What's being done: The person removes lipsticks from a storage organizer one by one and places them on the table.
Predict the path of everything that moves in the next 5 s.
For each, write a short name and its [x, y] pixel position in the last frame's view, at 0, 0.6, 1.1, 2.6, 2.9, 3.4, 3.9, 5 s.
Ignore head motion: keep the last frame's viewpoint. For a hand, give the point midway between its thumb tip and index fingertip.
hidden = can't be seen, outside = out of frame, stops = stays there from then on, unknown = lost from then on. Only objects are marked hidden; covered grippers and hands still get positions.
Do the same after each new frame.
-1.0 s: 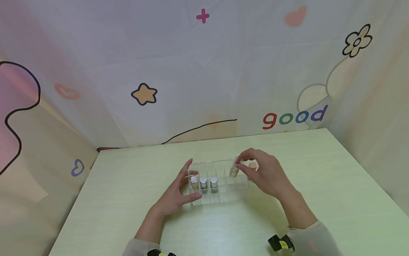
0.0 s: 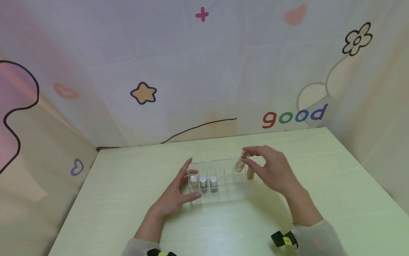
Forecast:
beige lipstick with clear round case: [240, 164] [243, 162] [247, 160] [258, 155] [261, 154] [263, 156] [263, 157] [261, 162]
right hand: [243, 154] [247, 152] [250, 150] [259, 146] [261, 146] [263, 147] [262, 148] [261, 154]

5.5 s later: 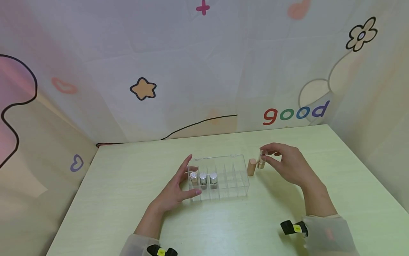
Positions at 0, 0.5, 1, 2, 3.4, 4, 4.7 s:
right hand: [260, 153] [259, 155] [259, 156] [257, 159] [256, 160] [257, 158] [256, 157]

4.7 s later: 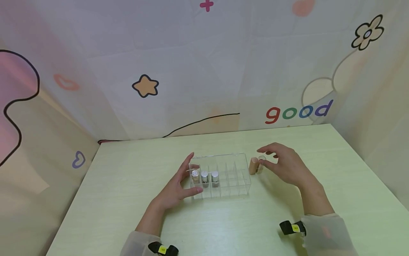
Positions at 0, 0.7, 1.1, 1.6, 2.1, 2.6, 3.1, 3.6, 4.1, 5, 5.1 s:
right hand: [259, 156] [255, 155] [253, 155] [250, 156] [248, 158] [245, 158] [242, 161] [238, 163] [233, 166] [226, 171] [225, 171]

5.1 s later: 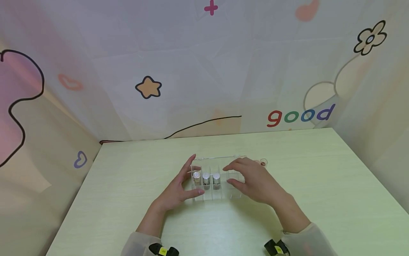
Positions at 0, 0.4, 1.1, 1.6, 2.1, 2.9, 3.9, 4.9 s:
right hand: [227, 173] [225, 173] [220, 175] [219, 175] [217, 176] [216, 176] [215, 176] [217, 172]

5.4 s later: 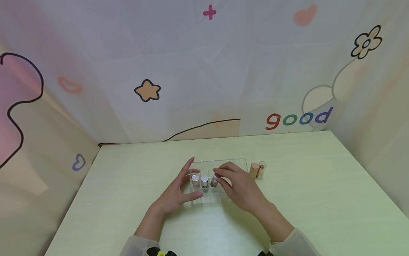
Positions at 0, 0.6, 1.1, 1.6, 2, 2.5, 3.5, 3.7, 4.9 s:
silver lipstick with brownish-pink base: [215, 181] [219, 177] [222, 173] [225, 171] [229, 168] [234, 165] [245, 159] [246, 158] [258, 154]
right hand: [216, 173] [220, 169] [224, 166] [227, 163] [232, 161] [236, 157] [248, 152] [249, 151] [261, 147]

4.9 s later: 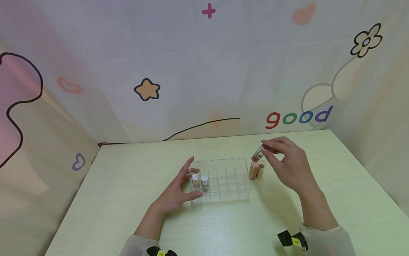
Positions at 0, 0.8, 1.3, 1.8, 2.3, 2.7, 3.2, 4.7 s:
silver lipstick with brownish-pink base: [258, 154] [263, 153] [264, 153] [267, 152] [270, 152] [272, 152] [273, 152] [276, 152]
right hand: [261, 146] [265, 145] [267, 144] [269, 144] [272, 144] [272, 143] [274, 143] [277, 143]

